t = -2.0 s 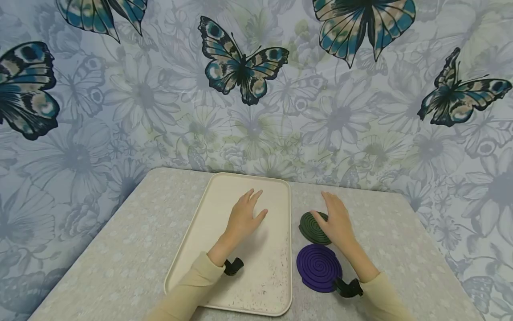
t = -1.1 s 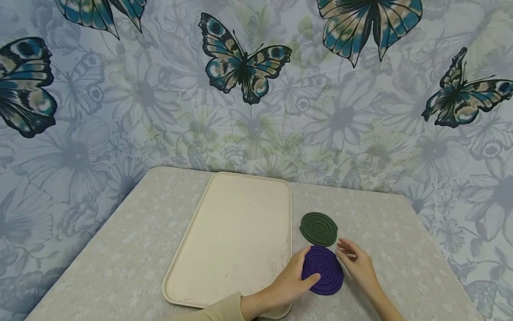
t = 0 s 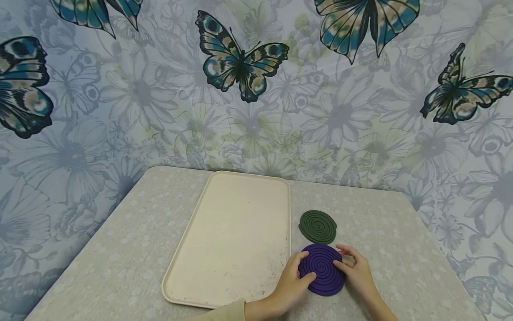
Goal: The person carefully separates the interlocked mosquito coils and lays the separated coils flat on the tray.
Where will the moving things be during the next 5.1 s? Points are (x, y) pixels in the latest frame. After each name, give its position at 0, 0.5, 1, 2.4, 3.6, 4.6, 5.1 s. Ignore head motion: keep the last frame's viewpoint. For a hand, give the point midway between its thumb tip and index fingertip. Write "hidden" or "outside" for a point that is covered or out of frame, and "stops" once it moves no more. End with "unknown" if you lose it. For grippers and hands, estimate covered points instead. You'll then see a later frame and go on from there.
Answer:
purple mosquito coil: (321, 268) (315, 234) (290, 197) (280, 179) (276, 178) (264, 172) (262, 171)
purple mosquito coil: (321, 268) (315, 234) (290, 197) (282, 179) (288, 178) (290, 178) (292, 177)
left hand: (306, 261) (290, 229) (265, 191) (272, 187) (274, 188) (246, 176) (241, 173)
right hand: (328, 252) (324, 223) (303, 191) (286, 178) (285, 181) (297, 182) (300, 180)

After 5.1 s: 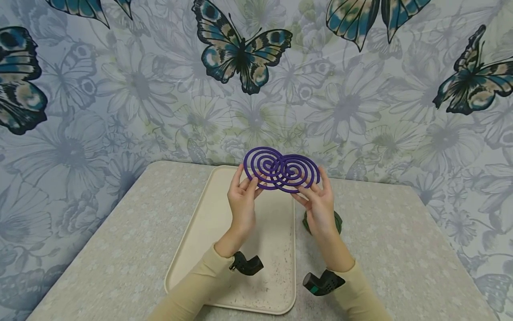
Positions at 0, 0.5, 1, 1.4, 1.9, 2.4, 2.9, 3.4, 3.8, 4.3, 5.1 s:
purple mosquito coil: (265, 167) (262, 165) (260, 165) (259, 165) (249, 166) (241, 180) (236, 188) stops
purple mosquito coil: (296, 173) (298, 172) (300, 173) (303, 174) (302, 173) (297, 175) (285, 181) (273, 185) (270, 189) (272, 191) (270, 195)
left hand: (242, 169) (236, 165) (232, 162) (229, 161) (222, 162) (219, 175) (217, 183) (212, 185) (212, 184) (214, 183) (224, 182)
right hand: (304, 176) (307, 174) (312, 171) (315, 173) (315, 172) (310, 174) (297, 178) (281, 183) (278, 186) (282, 187) (293, 185)

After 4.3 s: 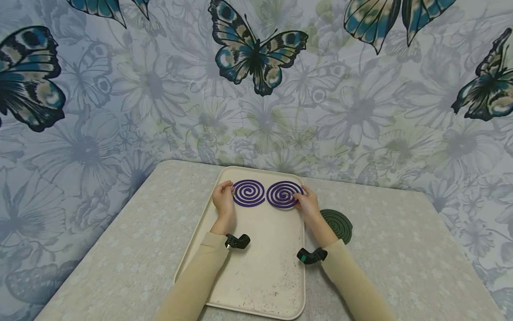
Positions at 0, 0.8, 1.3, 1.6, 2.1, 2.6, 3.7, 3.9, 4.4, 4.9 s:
green mosquito coil: (336, 226) (336, 226) (336, 226) (336, 226) (338, 230) (337, 232) (306, 197) (299, 193) (303, 190) (313, 187)
green mosquito coil: (336, 226) (336, 226) (336, 226) (336, 226) (338, 230) (337, 232) (306, 197) (299, 193) (303, 190) (314, 187)
left hand: (224, 184) (234, 183) (273, 197) (297, 206) (313, 220) (311, 220) (279, 188) (272, 184) (274, 185) (291, 191)
right hand: (292, 190) (304, 188) (324, 195) (337, 200) (340, 212) (342, 216) (317, 189) (309, 186) (308, 183) (307, 182)

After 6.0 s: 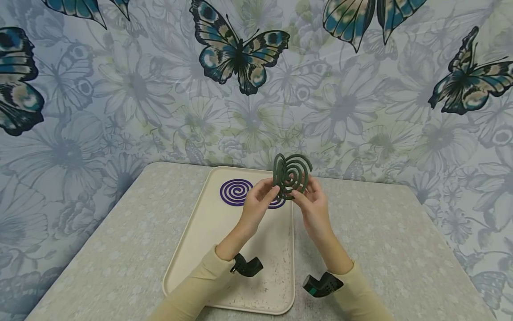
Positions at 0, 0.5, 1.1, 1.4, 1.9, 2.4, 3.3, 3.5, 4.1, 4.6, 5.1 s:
green mosquito coil: (280, 176) (277, 173) (272, 174) (270, 173) (274, 178) (272, 180) (268, 175) (269, 175) (270, 177) (268, 173) (266, 172)
left hand: (273, 184) (260, 177) (248, 173) (247, 173) (259, 179) (255, 178) (248, 169) (248, 170) (252, 175) (250, 170) (254, 175)
right hand: (289, 181) (298, 180) (298, 180) (298, 180) (297, 181) (298, 183) (308, 177) (308, 176) (295, 182) (306, 176) (304, 176)

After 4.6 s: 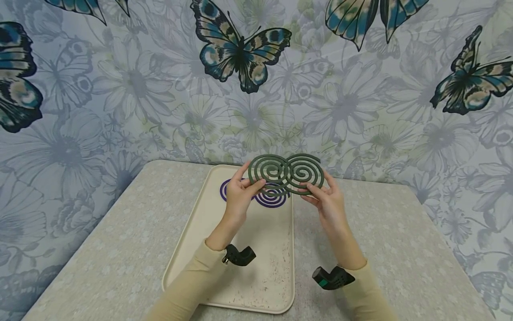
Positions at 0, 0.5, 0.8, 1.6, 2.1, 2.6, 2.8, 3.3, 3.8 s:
green mosquito coil: (269, 172) (267, 171) (266, 171) (259, 168) (250, 175) (233, 203) (231, 212) (228, 221) (226, 222)
green mosquito coil: (304, 173) (302, 175) (299, 176) (295, 177) (298, 180) (295, 196) (289, 204) (274, 219) (266, 227)
left hand: (250, 169) (255, 174) (253, 173) (236, 166) (227, 173) (212, 199) (210, 204) (209, 212) (201, 206)
right hand: (307, 175) (305, 176) (303, 179) (302, 178) (305, 183) (301, 197) (294, 203) (279, 216) (273, 223)

